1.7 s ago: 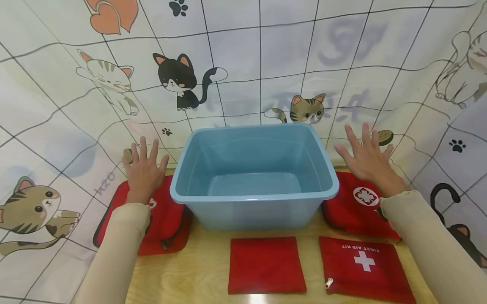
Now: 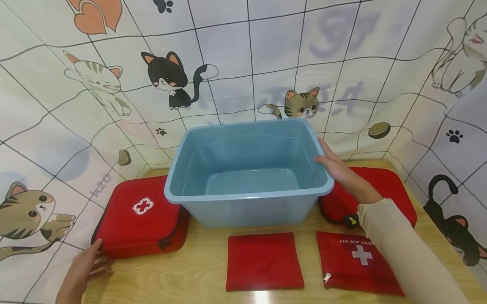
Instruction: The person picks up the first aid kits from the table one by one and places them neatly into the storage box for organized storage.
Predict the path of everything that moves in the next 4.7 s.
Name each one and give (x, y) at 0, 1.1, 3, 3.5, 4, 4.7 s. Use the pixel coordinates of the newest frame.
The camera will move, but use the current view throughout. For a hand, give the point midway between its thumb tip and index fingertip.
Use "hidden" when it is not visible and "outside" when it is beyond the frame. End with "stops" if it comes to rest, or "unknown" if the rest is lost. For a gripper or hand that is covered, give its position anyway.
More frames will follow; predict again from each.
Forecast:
thick red first aid case with white cross emblem: (144, 215) (141, 223) hidden hidden (166, 149) (195, 141)
left hand: (104, 243) (92, 251) unknown

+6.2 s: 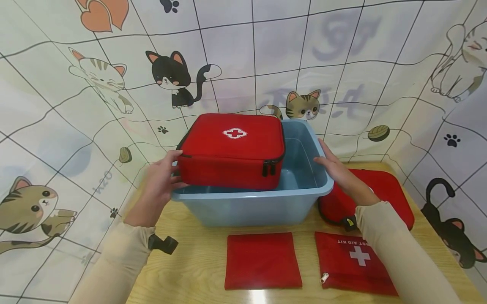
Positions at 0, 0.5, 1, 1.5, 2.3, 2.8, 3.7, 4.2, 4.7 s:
thick red first aid case with white cross emblem: (233, 148) (233, 150) (234, 177) stops
right hand: (319, 148) (319, 148) (319, 147) (318, 148) (318, 147) (331, 148) (391, 187) (398, 203) (399, 203)

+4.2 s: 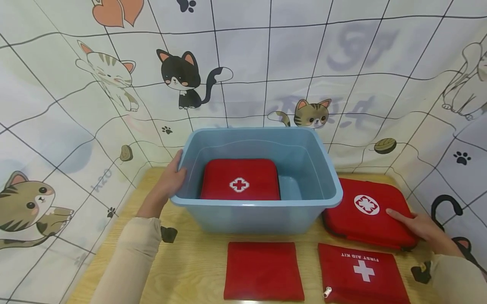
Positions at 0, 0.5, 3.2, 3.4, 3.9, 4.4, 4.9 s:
red first aid case with round logo and black handle: (368, 211) (367, 210) hidden (328, 138) (299, 139) (278, 143) (260, 159)

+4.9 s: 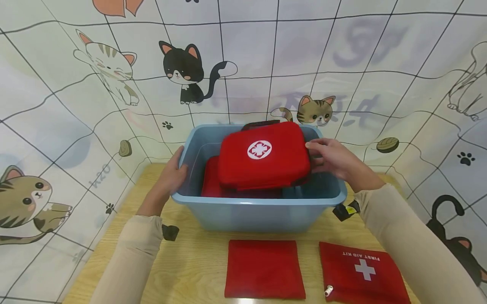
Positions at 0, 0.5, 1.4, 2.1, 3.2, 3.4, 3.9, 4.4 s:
red first aid case with round logo and black handle: (263, 156) (266, 171) stops
red pouch printed FIRST AID KIT: (364, 273) (364, 273) (364, 273) (364, 273) (364, 273) (364, 273) (363, 270) (364, 256)
right hand: (311, 141) (324, 134) (358, 158) (357, 202) (352, 244) (351, 251) (349, 251) (358, 235)

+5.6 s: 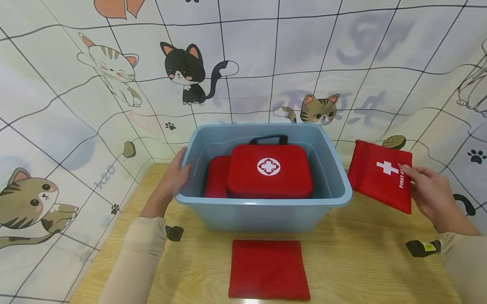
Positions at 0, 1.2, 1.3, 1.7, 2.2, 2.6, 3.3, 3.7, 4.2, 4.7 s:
red pouch printed FIRST AID KIT: (381, 174) (359, 151) (351, 150) (328, 148) (308, 149) (298, 163) stops
right hand: (408, 165) (385, 134) (376, 133) (352, 130) (332, 129) (323, 130) (328, 135) (333, 145) (319, 171) (300, 212)

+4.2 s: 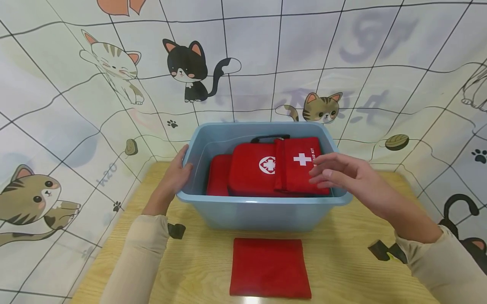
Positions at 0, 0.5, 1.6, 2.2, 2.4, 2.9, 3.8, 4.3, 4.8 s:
plain red flat pouch: (269, 268) (269, 268) (269, 268) (269, 268) (271, 268) (270, 271) (265, 261) (258, 233) (253, 169)
right hand: (322, 169) (302, 210) (284, 244) (283, 248) (283, 250) (282, 256) (284, 245) (287, 212) (283, 167)

